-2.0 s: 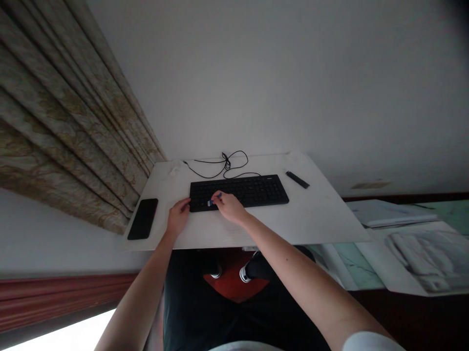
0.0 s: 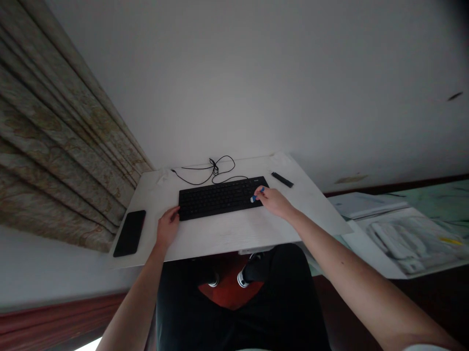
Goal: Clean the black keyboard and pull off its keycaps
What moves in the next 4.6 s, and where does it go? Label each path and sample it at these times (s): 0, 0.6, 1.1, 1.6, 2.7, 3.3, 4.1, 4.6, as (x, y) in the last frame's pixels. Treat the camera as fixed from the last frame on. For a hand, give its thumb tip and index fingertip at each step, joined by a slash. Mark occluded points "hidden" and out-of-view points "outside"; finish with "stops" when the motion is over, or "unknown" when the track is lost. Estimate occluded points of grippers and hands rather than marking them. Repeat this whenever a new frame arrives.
small blue cleaning brush: (258, 194) (259, 194) (267, 196) (274, 195) (280, 189) (253, 190) (194, 199) (201, 199)
right hand: (257, 194)/(253, 198) (259, 193)/(255, 197) (267, 195)/(265, 198) (273, 195)/(272, 198) (279, 188)/(275, 193) (253, 187)/(250, 192) (191, 197)/(192, 204) (198, 196)/(199, 202)

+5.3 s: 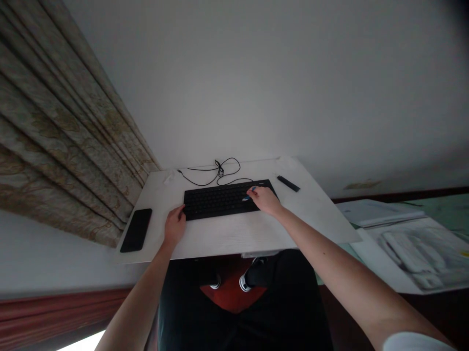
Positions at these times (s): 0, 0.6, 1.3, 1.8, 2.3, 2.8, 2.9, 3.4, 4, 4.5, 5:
small blue cleaning brush: (250, 194) (285, 187) (188, 207) (197, 206) (211, 203) (250, 198) (255, 197) (281, 193) (226, 192) (194, 198) (192, 198)
right hand: (248, 192)/(248, 196) (280, 185)/(280, 191) (188, 203)/(187, 208) (195, 204)/(195, 208) (209, 201)/(209, 206) (248, 196)/(247, 201) (254, 195)/(253, 200) (279, 191)/(278, 196) (226, 188)/(224, 193) (193, 195)/(194, 199) (190, 196)/(191, 199)

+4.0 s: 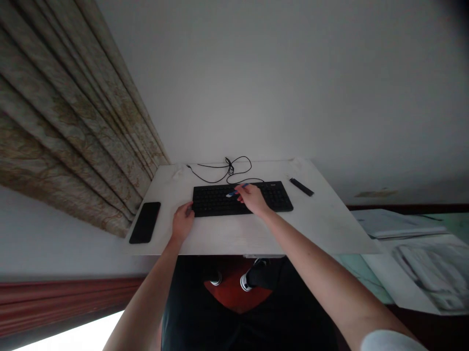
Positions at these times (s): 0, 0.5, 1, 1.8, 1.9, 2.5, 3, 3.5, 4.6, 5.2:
small blue cleaning brush: (237, 191) (204, 195) (201, 195) (241, 191) (245, 191) (263, 190) (287, 188) (269, 183) (211, 189) (242, 188)
right hand: (237, 187)/(235, 191) (203, 192)/(203, 195) (200, 192)/(200, 196) (239, 187)/(240, 194) (242, 187)/(242, 193) (262, 187)/(260, 191) (286, 186)/(283, 190) (268, 179)/(265, 185) (209, 187)/(210, 191) (241, 185)/(242, 190)

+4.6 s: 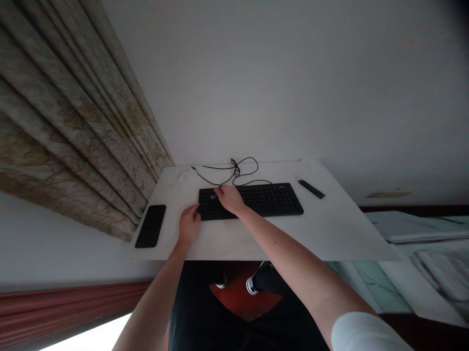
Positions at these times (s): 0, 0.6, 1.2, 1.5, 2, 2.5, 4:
small blue cleaning brush: (217, 192) (249, 190) (279, 188) (291, 187) (304, 184) (218, 187) (240, 185)
right hand: (215, 190)/(216, 194) (248, 187)/(249, 193) (278, 185)/(278, 190) (290, 184)/(290, 189) (301, 182)/(300, 188) (218, 184)/(216, 189) (238, 183)/(239, 188)

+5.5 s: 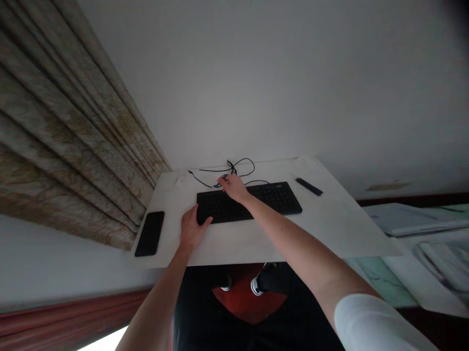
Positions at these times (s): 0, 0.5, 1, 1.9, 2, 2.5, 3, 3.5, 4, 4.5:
small blue cleaning brush: (221, 181) (210, 185) (212, 187) (227, 185) (227, 185) (240, 183) (251, 181) (268, 178) (286, 178) (282, 180)
right hand: (219, 179)/(218, 184) (209, 183)/(208, 182) (216, 185)/(215, 181) (230, 180)/(229, 179) (230, 182)/(229, 180) (242, 179)/(241, 177) (252, 177)/(251, 175) (268, 175)/(266, 173) (283, 175)/(282, 173) (279, 178)/(277, 176)

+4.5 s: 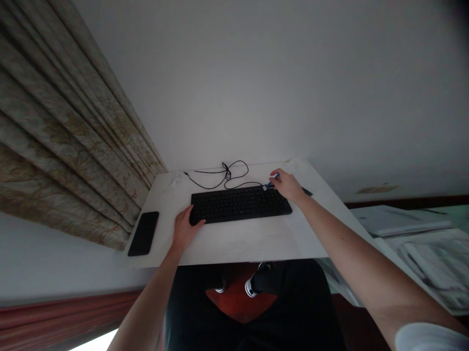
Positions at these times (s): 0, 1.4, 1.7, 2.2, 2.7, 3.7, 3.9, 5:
small blue cleaning brush: (272, 181) (240, 210) (229, 228) (186, 196) (183, 186) stops
white wipe: (295, 164) (295, 164) (295, 164) (295, 164) (296, 165) (276, 173) (267, 190) (248, 226)
left hand: (202, 220)/(193, 205) (199, 218)/(199, 213) (234, 230)/(239, 230) (191, 192)/(190, 193) (184, 188)/(186, 186) (262, 186)/(258, 180) (264, 191)/(269, 198) (244, 195)/(243, 205)
right hand: (270, 180)/(269, 178) (248, 211)/(243, 211) (239, 239)/(231, 234) (288, 201)/(284, 204) (297, 168)/(298, 167) (283, 169)/(282, 175) (271, 192)/(271, 196) (258, 211)/(243, 215)

